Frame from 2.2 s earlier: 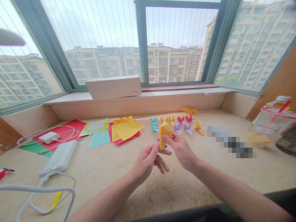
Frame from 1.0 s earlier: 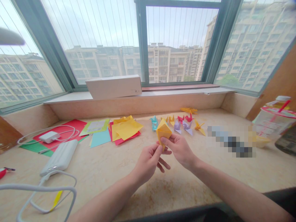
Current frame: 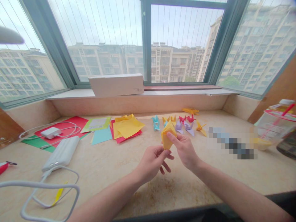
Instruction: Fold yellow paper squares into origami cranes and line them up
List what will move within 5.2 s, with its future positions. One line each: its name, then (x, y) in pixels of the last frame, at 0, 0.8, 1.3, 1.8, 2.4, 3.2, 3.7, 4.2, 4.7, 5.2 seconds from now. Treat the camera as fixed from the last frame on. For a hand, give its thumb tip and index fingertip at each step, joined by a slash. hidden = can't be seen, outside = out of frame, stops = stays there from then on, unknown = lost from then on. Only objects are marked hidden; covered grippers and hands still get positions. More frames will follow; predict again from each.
partly folded yellow origami paper: (168, 134) (165, 133) (165, 134) (164, 135) (164, 142) (163, 137) (163, 134) (163, 133) (164, 131) (160, 129)
left hand: (171, 150)/(172, 156) (168, 146)/(169, 149) (170, 149)/(170, 154) (169, 149)/(170, 154) (161, 139)/(161, 144) (163, 140)/(161, 145) (169, 149)/(171, 152) (169, 147)/(172, 154) (167, 145)/(171, 152) (165, 142)/(169, 148)
right hand: (169, 133)/(165, 141) (165, 139)/(169, 125) (166, 141)/(165, 139) (167, 138)/(166, 133) (165, 142)/(165, 140) (165, 138)/(165, 134) (167, 136)/(167, 130) (167, 137)/(169, 126) (165, 139)/(170, 125) (163, 140)/(168, 124)

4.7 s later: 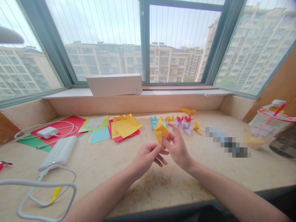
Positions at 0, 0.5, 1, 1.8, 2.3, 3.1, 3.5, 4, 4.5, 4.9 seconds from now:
partly folded yellow origami paper: (161, 131) (157, 129) (156, 127) (162, 132) (164, 132) (164, 133) (159, 132) (159, 134) (159, 139) (157, 139)
left hand: (164, 144)/(168, 151) (162, 141)/(165, 147) (160, 140)/(163, 146) (164, 146)/(163, 152) (165, 147)/(164, 154) (166, 147)/(166, 148) (164, 144)/(164, 147) (164, 145)/(164, 150) (160, 140)/(160, 144) (157, 138)/(156, 144)
right hand: (162, 138)/(167, 124) (160, 139)/(165, 124) (158, 141)/(161, 127) (160, 138)/(160, 132) (162, 136)/(162, 133) (162, 138)/(161, 138) (163, 136)/(165, 125) (162, 138)/(162, 137) (162, 138)/(158, 137) (161, 141)/(159, 140)

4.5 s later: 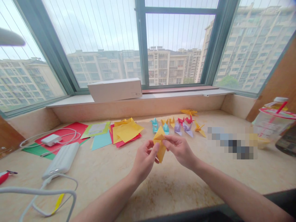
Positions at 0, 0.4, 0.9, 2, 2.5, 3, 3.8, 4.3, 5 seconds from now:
partly folded yellow origami paper: (160, 143) (158, 143) (158, 143) (161, 141) (162, 142) (161, 143) (151, 138) (150, 140) (150, 145)
left hand: (161, 144)/(162, 147) (158, 142)/(157, 148) (154, 141)/(156, 147) (159, 144)/(161, 150) (161, 145)/(161, 150) (161, 145)/(164, 152) (155, 139)/(155, 146) (157, 142)/(157, 151) (157, 143)/(157, 148)
right hand: (163, 142)/(159, 141) (162, 145)/(160, 144) (165, 146)/(160, 143) (167, 139)/(164, 138) (167, 138)/(160, 139) (165, 140)/(161, 143) (163, 139)/(160, 141) (162, 144)/(161, 149) (161, 149)/(159, 155)

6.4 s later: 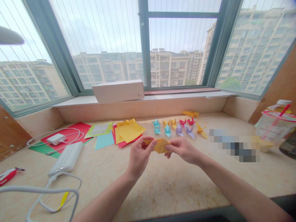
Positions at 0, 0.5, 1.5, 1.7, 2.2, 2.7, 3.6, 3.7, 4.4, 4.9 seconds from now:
left hand: (157, 141)/(154, 140) (157, 140)/(153, 140) (158, 141)/(157, 140) (156, 140)/(156, 138) (158, 142)/(155, 137) (157, 141)/(154, 144) (163, 151)/(158, 139) (166, 152)/(159, 139) (165, 152)/(161, 141) (160, 154)/(161, 136)
right hand: (166, 147)/(164, 153) (165, 146)/(163, 152) (165, 143)/(163, 133) (166, 143)/(163, 135) (166, 146)/(162, 133) (170, 142)/(162, 140) (167, 140)/(167, 130) (166, 140)/(167, 131) (165, 142)/(164, 137) (163, 146)/(161, 141)

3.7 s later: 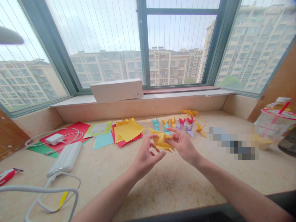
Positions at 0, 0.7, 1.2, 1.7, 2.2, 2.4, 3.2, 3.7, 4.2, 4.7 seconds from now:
partly folded yellow origami paper: (161, 140) (161, 141) (160, 145) (158, 143) (160, 143) (163, 146) (158, 145) (158, 144) (159, 145) (160, 149)
left hand: (165, 151)/(158, 138) (164, 151)/(160, 140) (159, 153)/(161, 135) (158, 148)/(159, 132) (158, 146)/(158, 132) (161, 152)/(163, 136) (158, 145)/(158, 134) (158, 144)/(158, 134) (161, 146)/(153, 130) (159, 141)/(155, 134)
right hand: (165, 139)/(166, 130) (165, 140)/(163, 136) (162, 145)/(160, 140) (161, 149)/(159, 136) (163, 145)/(160, 134) (163, 148)/(160, 135) (164, 145)/(159, 138) (165, 142)/(161, 142) (165, 141)/(166, 142) (164, 145)/(165, 145)

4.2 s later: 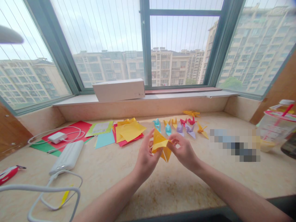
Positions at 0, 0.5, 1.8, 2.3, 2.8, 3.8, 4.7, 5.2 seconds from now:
left hand: (162, 147)/(155, 130) (160, 142)/(157, 134) (155, 139)/(160, 140) (152, 138)/(158, 140) (161, 144)/(163, 142) (161, 143)/(164, 140) (153, 139)/(160, 142) (152, 139)/(162, 141)
right hand: (167, 142)/(168, 143) (166, 146)/(167, 145) (166, 145)/(163, 136) (168, 144)/(161, 139) (168, 143)/(166, 139) (172, 143)/(170, 142) (169, 149)/(160, 144) (168, 151)/(160, 145)

